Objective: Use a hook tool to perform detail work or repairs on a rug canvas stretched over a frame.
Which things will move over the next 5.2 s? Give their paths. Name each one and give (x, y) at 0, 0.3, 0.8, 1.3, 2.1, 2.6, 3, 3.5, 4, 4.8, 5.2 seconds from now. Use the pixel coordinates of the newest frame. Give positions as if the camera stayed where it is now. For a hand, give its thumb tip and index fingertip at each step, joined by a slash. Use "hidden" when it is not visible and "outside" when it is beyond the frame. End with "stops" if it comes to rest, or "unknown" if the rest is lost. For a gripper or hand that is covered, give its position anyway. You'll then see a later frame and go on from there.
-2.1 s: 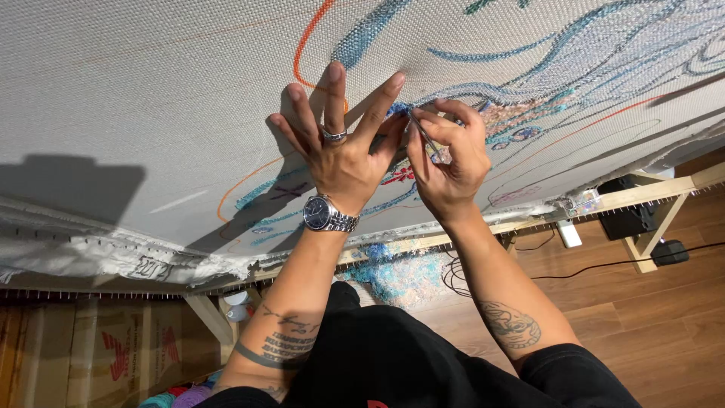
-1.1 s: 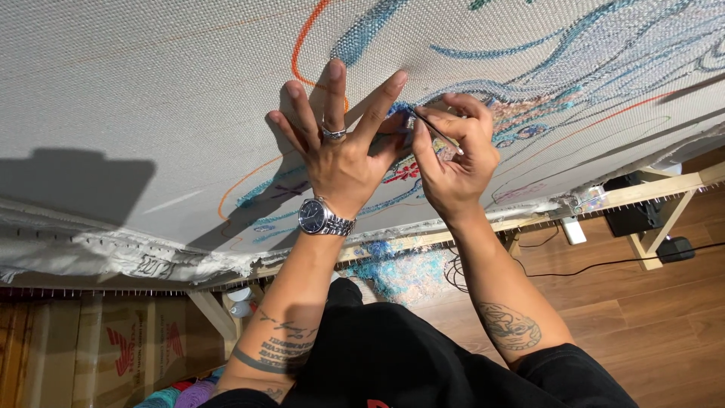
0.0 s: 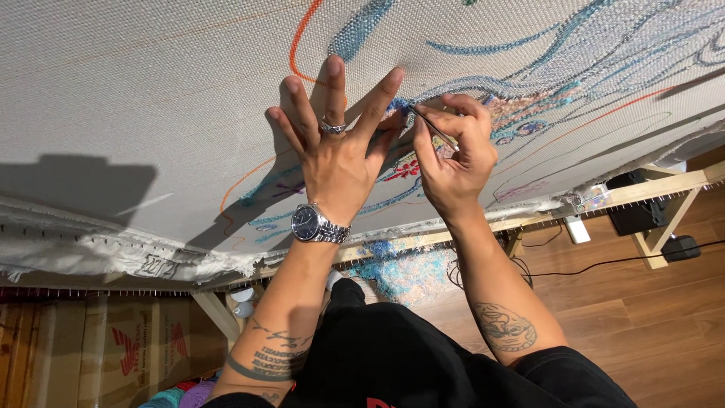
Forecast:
metal tweezers: (434, 128) (441, 147) (425, 137) (431, 153) (420, 164) (424, 143) (452, 148) (422, 140) (427, 144) (427, 143) (438, 146)
right hand: (418, 122)/(423, 118) (415, 145)/(422, 138) (412, 131)/(421, 134) (414, 143)/(425, 151) (407, 153)/(416, 168) (413, 130)/(420, 139) (434, 137)/(442, 140) (410, 129)/(415, 134) (411, 134)/(420, 137) (415, 134)/(422, 136) (421, 135)/(427, 139)

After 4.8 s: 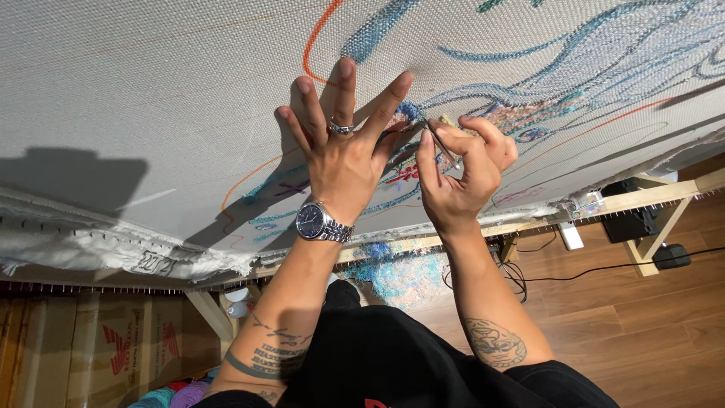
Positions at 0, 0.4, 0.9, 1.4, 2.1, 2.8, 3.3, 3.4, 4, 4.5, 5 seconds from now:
metal tweezers: (439, 144) (449, 147) (431, 141) (457, 147) (438, 143) (441, 143) (423, 141) (425, 143) (429, 146) (443, 146) (434, 147)
right hand: (427, 134)/(434, 137) (432, 135)/(440, 139) (418, 131)/(426, 136) (441, 135)/(449, 142) (420, 131)/(428, 133) (424, 131)/(432, 132) (410, 134)/(417, 134) (410, 131)/(415, 131) (414, 134)/(423, 137) (426, 136)/(436, 138) (418, 133)/(426, 139)

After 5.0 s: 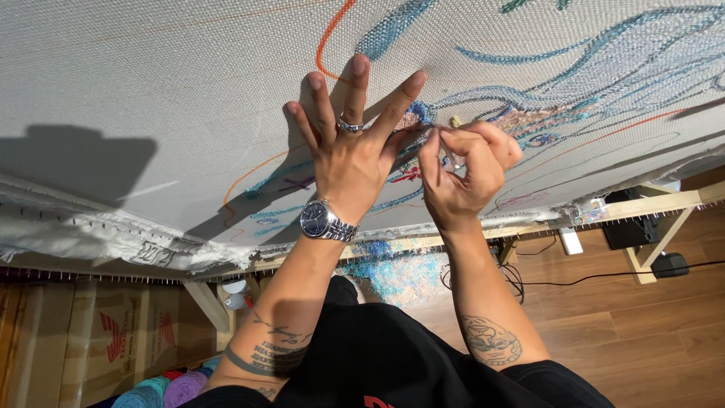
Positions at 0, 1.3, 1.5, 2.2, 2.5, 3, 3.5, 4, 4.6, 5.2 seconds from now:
metal tweezers: (447, 150) (443, 150) (442, 150) (447, 150) (463, 166) (437, 151) (449, 155) (447, 159) (443, 147) (448, 150)
right hand: (432, 135)/(440, 141) (427, 135)/(436, 139) (425, 135)/(432, 139) (429, 136)/(436, 140) (434, 154)/(449, 157) (419, 137)/(427, 142) (432, 140)/(443, 141) (426, 147)/(435, 152) (424, 134)/(432, 135) (425, 136)/(435, 140)

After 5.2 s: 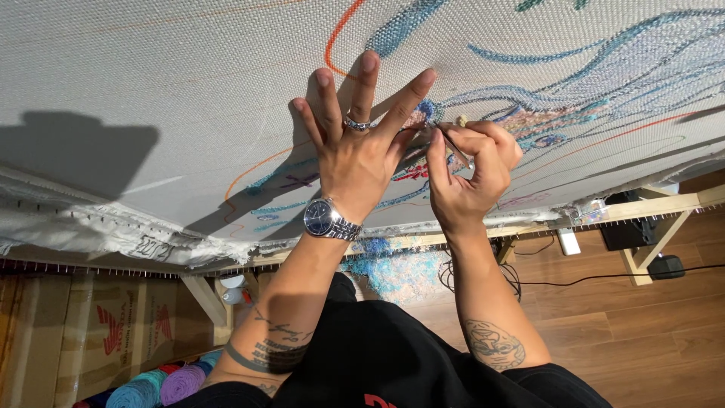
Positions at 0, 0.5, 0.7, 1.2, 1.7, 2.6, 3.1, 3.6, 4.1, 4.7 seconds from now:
metal tweezers: (455, 147) (457, 162) (465, 160) (448, 147) (453, 152) (450, 149) (493, 160) (517, 147) (535, 151) (578, 174)
left hand: (421, 120)/(430, 87) (419, 119)/(429, 86) (406, 126)/(425, 88) (421, 122)/(427, 86) (411, 126)/(428, 87) (408, 126)/(428, 89) (421, 121)/(433, 86) (438, 120)/(443, 114) (439, 175)/(423, 177) (484, 140)/(487, 134)
right hand: (433, 134)/(443, 137) (433, 148)/(444, 154) (440, 144)/(451, 147) (430, 134)/(439, 139) (437, 135)/(447, 142) (433, 135)/(444, 141) (471, 151)/(484, 152) (491, 149)/(499, 140) (518, 149)/(517, 133) (579, 172)/(558, 159)

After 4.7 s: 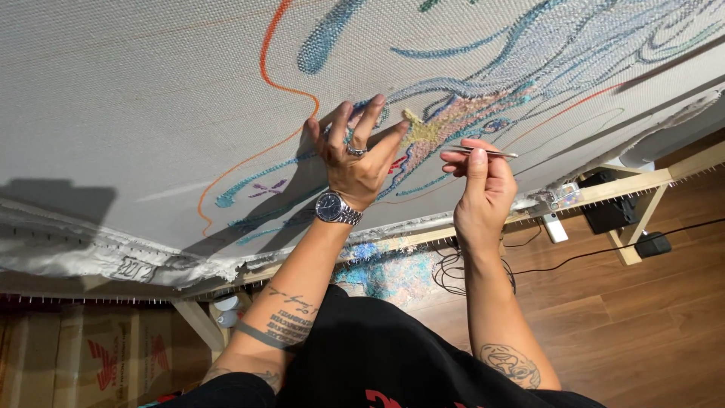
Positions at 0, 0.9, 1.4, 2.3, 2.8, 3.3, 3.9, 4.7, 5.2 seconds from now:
metal tweezers: (480, 152) (475, 162) (477, 166) (478, 171) (474, 172) (472, 173) (425, 165) (358, 151) (387, 145)
left hand: (403, 132)/(406, 126) (377, 167)/(374, 155) (402, 201)/(393, 197) (415, 197)/(407, 185) (397, 184)/(390, 190) (435, 207)/(424, 178) (393, 181)/(396, 171) (350, 136)/(345, 98) (347, 134)/(344, 100)
right hand: (479, 150)/(464, 141) (473, 161)/(457, 157) (477, 166)/(464, 160) (470, 171)/(465, 162) (469, 170)/(463, 167) (463, 176)/(462, 166) (402, 180)/(406, 166) (352, 139)/(353, 133) (372, 135)/(373, 134)

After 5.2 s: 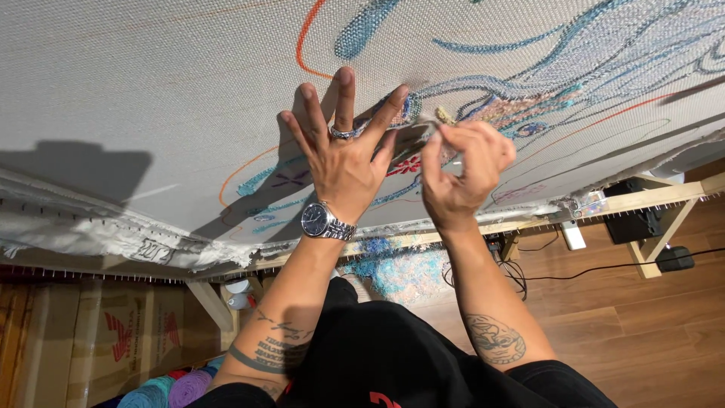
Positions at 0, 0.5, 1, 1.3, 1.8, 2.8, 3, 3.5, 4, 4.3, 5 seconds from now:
metal tweezers: (450, 145) (422, 145) (443, 157) (422, 147) (448, 154) (422, 145) (417, 140) (451, 151) (429, 141) (444, 149) (448, 156)
right hand: (434, 133)/(437, 132) (410, 135)/(414, 132) (425, 147)/(432, 146) (408, 137)/(413, 133) (429, 147)/(436, 142) (406, 133)/(412, 130) (402, 130)/(408, 127) (429, 141)/(437, 137) (408, 128)/(416, 125) (424, 136)/(432, 131) (430, 138)/(435, 140)

